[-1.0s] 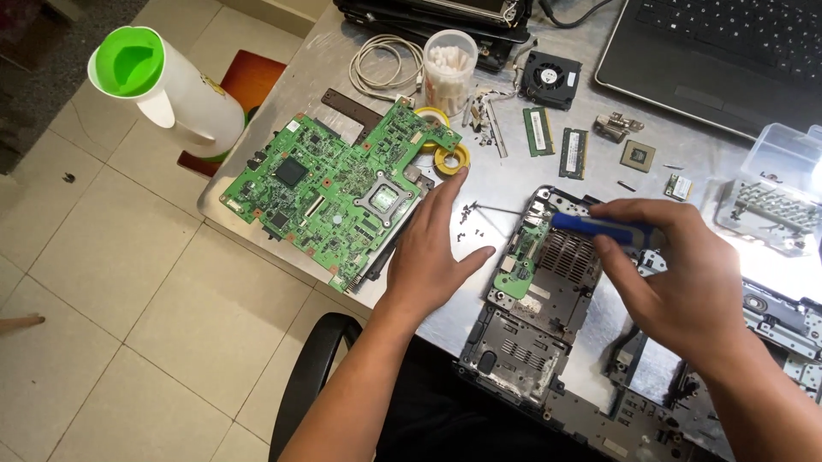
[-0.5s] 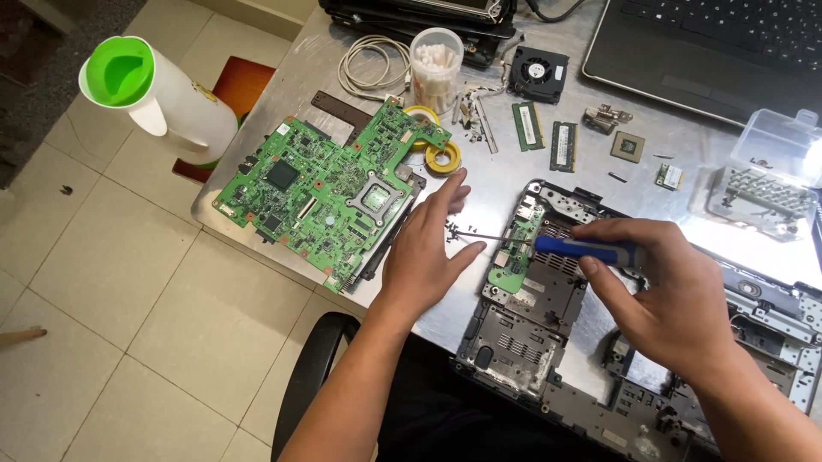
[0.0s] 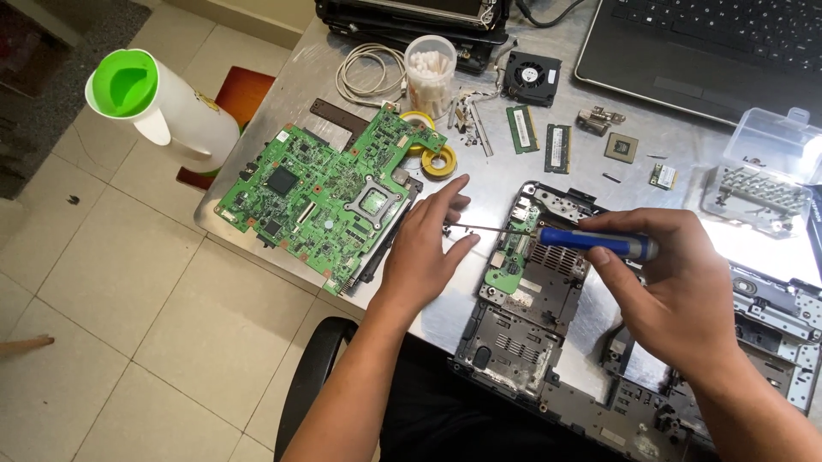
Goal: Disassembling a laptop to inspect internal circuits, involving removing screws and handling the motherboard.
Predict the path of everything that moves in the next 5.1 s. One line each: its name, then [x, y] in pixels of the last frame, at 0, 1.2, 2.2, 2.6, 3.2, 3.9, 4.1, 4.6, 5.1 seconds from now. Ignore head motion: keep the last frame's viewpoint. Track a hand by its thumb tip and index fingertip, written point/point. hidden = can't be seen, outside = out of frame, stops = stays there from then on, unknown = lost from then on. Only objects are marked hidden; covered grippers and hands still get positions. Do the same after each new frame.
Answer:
blue-handled screwdriver: [552, 236] outside outside [759, 271] [537, 246] [552, 229] [583, 232] [802, 270] outside
first bunch of small black screws: [447, 230] hidden hidden hidden [750, 162] [750, 162] hidden hidden hidden
second bunch of small black screws: hidden hidden hidden hidden [443, 233] [441, 221] [460, 212] hidden hidden
left hand: [474, 239]/[464, 179] [720, 166]/[712, 163] outside [522, 188]/[539, 158] [433, 243]/[452, 177] [426, 245]/[438, 183] [466, 227]/[463, 188] [616, 179]/[621, 178] [785, 139]/[785, 148]
right hand: [591, 257]/[612, 224] outside outside [809, 296]/outside [569, 264]/[581, 228] [592, 248]/[613, 219] [632, 250]/[658, 221] outside outside

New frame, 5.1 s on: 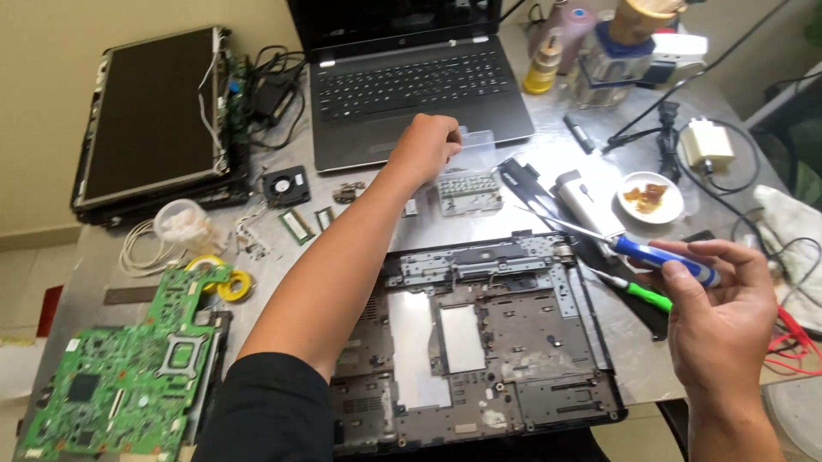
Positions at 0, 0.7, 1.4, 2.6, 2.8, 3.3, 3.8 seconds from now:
blue-handled screwdriver: [624, 245] [584, 237] [307, 314] [306, 317] [308, 318] [335, 304] [392, 270]
third bunch of small black screws: hidden hidden [237, 349] [257, 353] [261, 352] [270, 334] hidden
left hand: [453, 148]/[456, 153] [423, 145]/[435, 134] [228, 381]/[216, 346] [260, 365]/[259, 342] [265, 361]/[265, 350] [271, 345]/[271, 341] [284, 308]/[288, 303]
right hand: [671, 261]/[697, 252] [629, 245]/[648, 236] [333, 308]/[325, 285] [333, 308]/[327, 282] [332, 310]/[329, 284] [366, 300]/[363, 272] [431, 265]/[435, 241]

